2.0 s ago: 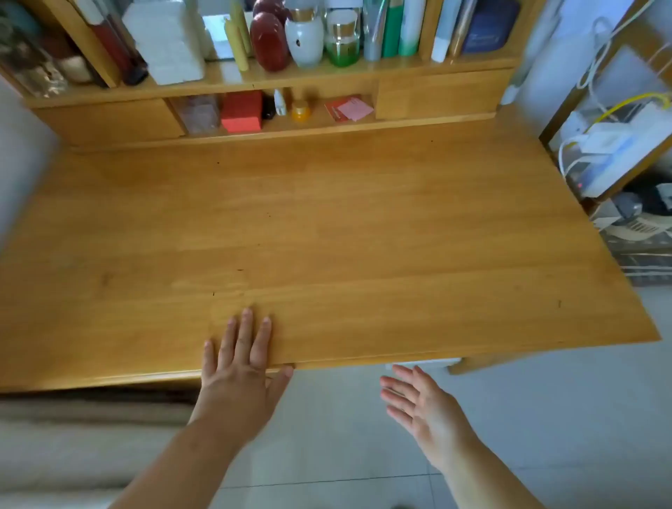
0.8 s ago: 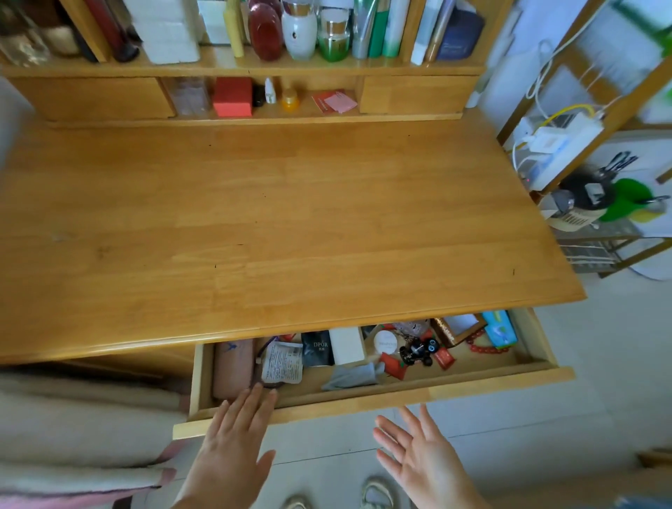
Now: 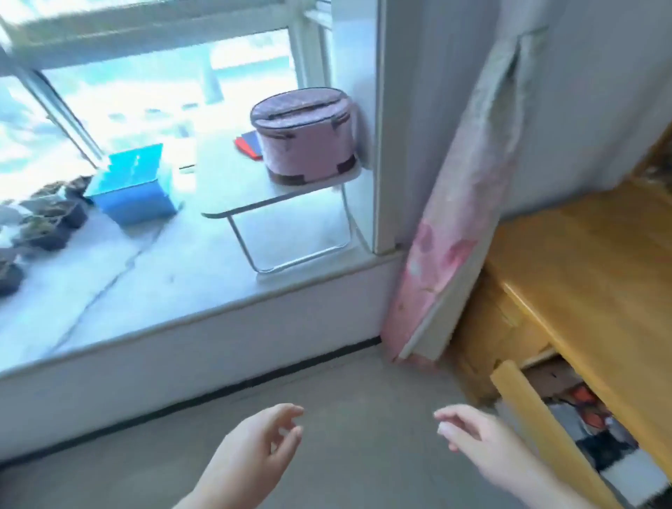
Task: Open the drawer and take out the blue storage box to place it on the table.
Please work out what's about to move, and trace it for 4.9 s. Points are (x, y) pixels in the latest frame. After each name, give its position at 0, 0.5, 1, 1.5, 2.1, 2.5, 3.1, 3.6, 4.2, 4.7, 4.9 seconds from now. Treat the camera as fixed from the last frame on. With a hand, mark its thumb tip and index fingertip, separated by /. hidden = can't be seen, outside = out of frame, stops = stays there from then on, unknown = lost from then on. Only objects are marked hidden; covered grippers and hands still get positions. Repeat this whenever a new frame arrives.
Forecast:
blue ten-compartment storage box: (131, 176) (131, 176) (131, 176) (131, 176) (127, 177) (92, 163) (86, 276) (262, 454) outside outside outside
left hand: (304, 433)/(312, 419) outside outside (24, 269)/(30, 263) (96, 198)/(98, 199) (60, 196)/(61, 186) outside (176, 380)/(183, 377) outside (635, 419)/(633, 423) outside
right hand: (440, 433)/(433, 428) (85, 464)/(86, 463) (129, 350)/(125, 350) (111, 271)/(108, 269) (109, 274)/(107, 267) (105, 288)/(105, 279) (72, 460)/(70, 444) outside outside outside outside

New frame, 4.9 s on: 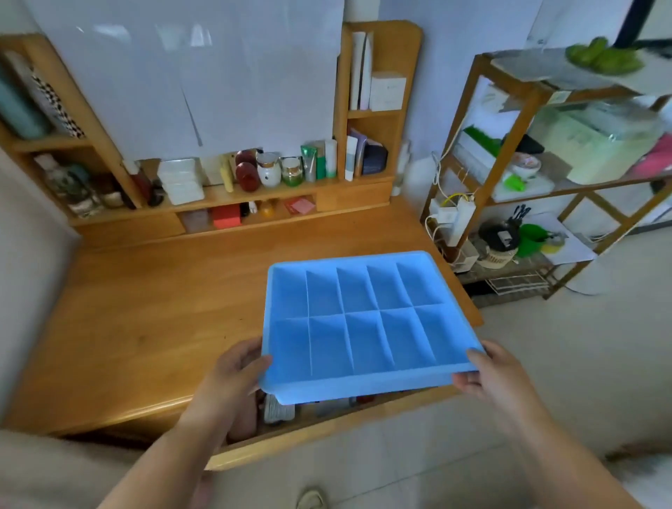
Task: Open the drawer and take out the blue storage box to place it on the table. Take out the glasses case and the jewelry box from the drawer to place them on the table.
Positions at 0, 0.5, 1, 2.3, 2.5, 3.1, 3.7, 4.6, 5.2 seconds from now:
wide wooden drawer: (331, 420) (331, 420) (331, 420) (344, 407) (349, 414) (363, 428) (337, 425) stops
blue ten-compartment storage box: (368, 325) (371, 263) (384, 256) stops
cream rectangular glasses case: (326, 381) (326, 381) (326, 381) (326, 381) (326, 381) (326, 381) (334, 417) (236, 348) (233, 343)
brown jewelry box with window lid: hidden (405, 380) (405, 380) (405, 380) (405, 380) (405, 380) (405, 380) (414, 390) (421, 398)
left hand: (268, 359)/(278, 344) (318, 298)/(309, 278) (341, 292)/(326, 278) (370, 420)/(365, 423) (374, 466)/(378, 451) (398, 495)/(390, 480) (361, 438)/(328, 441) (245, 364)/(220, 357) (440, 419)/(415, 387)
right hand: (468, 353)/(459, 350) (447, 276)/(438, 271) (445, 271)/(441, 266) (479, 390)/(472, 387) (490, 413)/(472, 408) (517, 464)/(496, 456) (437, 426)/(413, 392) (370, 341)/(354, 338) (402, 360)/(388, 360)

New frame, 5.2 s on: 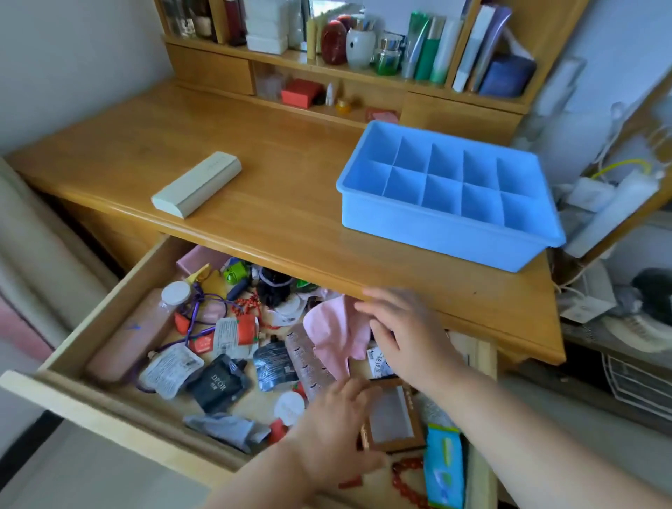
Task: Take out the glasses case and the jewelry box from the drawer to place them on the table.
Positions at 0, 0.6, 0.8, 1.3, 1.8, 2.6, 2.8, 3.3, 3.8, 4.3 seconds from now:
brown jewelry box with window lid: (391, 416) (375, 381) (370, 375) (374, 386) (335, 266) (314, 168) (323, 163) stops
mauve patterned glasses case: (308, 362) (308, 362) (308, 362) (308, 362) (308, 362) (308, 362) (308, 362) (322, 387) (330, 385) (298, 394)
dusty pink glasses case with logo: (131, 336) (131, 336) (131, 336) (131, 336) (131, 336) (131, 336) (131, 336) (131, 336) (131, 336) (154, 320)
left hand: (387, 449)/(382, 383) (405, 444)/(380, 347) (417, 423)/(382, 343) (386, 435)/(381, 351) (336, 352)/(348, 326) (302, 192)/(310, 188) (304, 210)/(312, 185) (313, 367)/(304, 336) (329, 382)/(312, 368) (144, 334)/(126, 330)
right hand: (378, 321)/(358, 308) (417, 367)/(367, 378) (408, 364)/(356, 361) (400, 359)/(340, 392) (357, 278)/(323, 292) (351, 267)/(339, 254) (353, 268)/(341, 254) (360, 392)/(332, 363) (341, 386)/(335, 380) (303, 381)/(304, 379)

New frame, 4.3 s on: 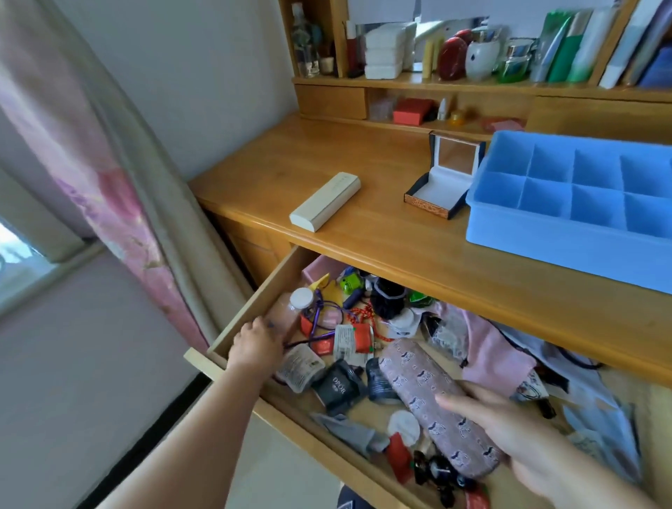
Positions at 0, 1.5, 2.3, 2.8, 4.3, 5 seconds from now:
mauve patterned glasses case: (439, 407) (409, 178) (472, 304) (569, 346) (373, 194) (371, 189)
dusty pink glasses case with logo: (278, 320) (351, 201) (335, 193) stops
pink cleaning cloth: (494, 357) (494, 357) (494, 357) (494, 357) hidden (486, 373)
left hand: (279, 331)/(264, 325) (358, 210)/(341, 185) (396, 307)/(434, 335) (538, 372)/(482, 288) (368, 233)/(367, 232) (351, 380)/(357, 360)
right hand: (434, 396)/(435, 394) (411, 235)/(414, 215) (432, 351)/(442, 292) (508, 353)/(465, 321) (439, 267)/(431, 249) (474, 396)/(472, 353)

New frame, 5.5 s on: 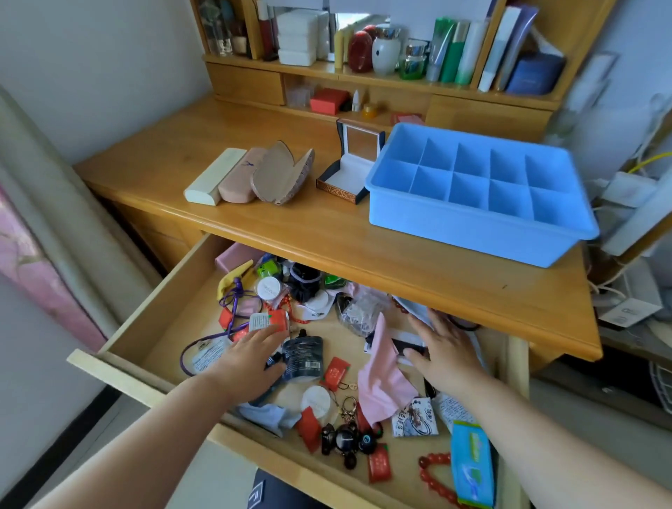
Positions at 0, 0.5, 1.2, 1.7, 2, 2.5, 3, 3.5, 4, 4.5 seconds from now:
wide wooden drawer: (320, 373) (320, 373) (320, 373) (318, 377) (307, 400) (298, 369) stops
bright pink oval glasses case: hidden hidden hidden hidden (451, 321) (451, 321) (436, 320) (377, 358) (392, 306) (343, 281)
light pink triangular glasses case: (238, 257) (238, 257) (238, 257) (238, 257) (238, 257) (238, 257) (238, 257) (243, 259) (209, 274) (196, 278)
left hand: (285, 360)/(289, 324) (369, 337)/(373, 310) (295, 344)/(297, 319) (237, 468)/(245, 413) outside/(223, 448) (229, 438)/(213, 441) (224, 383)/(215, 390) (228, 271)/(215, 258) (195, 300)/(188, 289) (182, 308)/(168, 291)
right hand: (404, 347)/(407, 315) (417, 362)/(414, 339) (412, 385)/(401, 379) (353, 483)/(335, 467) outside (396, 348)/(390, 332) (445, 348)/(458, 308) (388, 395)/(389, 339) (387, 322)/(400, 295) (343, 293)/(351, 271)

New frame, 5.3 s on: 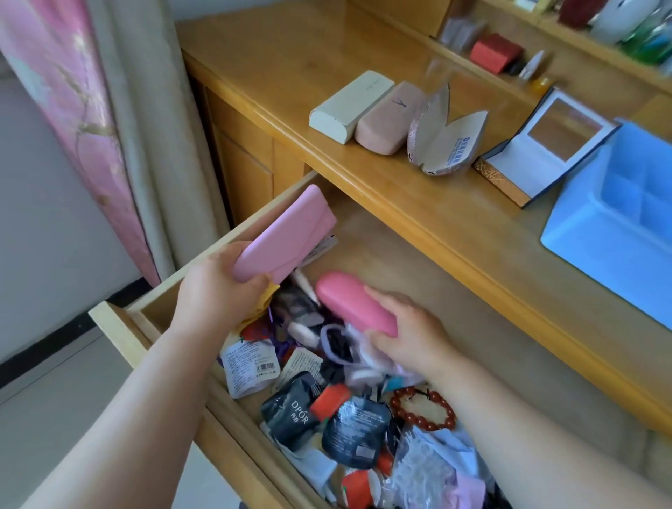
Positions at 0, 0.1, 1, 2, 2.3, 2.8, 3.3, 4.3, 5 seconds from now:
bright pink oval glasses case: (357, 305) (374, 330) (643, 472) (624, 494) outside (621, 455) (591, 328) (487, 136) (377, 58)
light pink triangular glasses case: (287, 237) (291, 245) (626, 435) outside outside outside (636, 283) outside outside
left hand: (263, 275)/(261, 242) (272, 283)/(267, 256) (541, 493)/(497, 403) (583, 436)/(615, 388) (581, 405)/outside outside/(655, 437) (525, 361)/(465, 286) (451, 138)/(441, 78) (345, 64)/(341, 44)
right hand: (367, 327)/(366, 276) (384, 355)/(381, 300) (663, 453)/(515, 379) (594, 449)/(506, 393) outside/(609, 412) (572, 400)/(503, 375) (608, 270)/(484, 266) (472, 122)/(440, 129) (463, 223)/(455, 210)

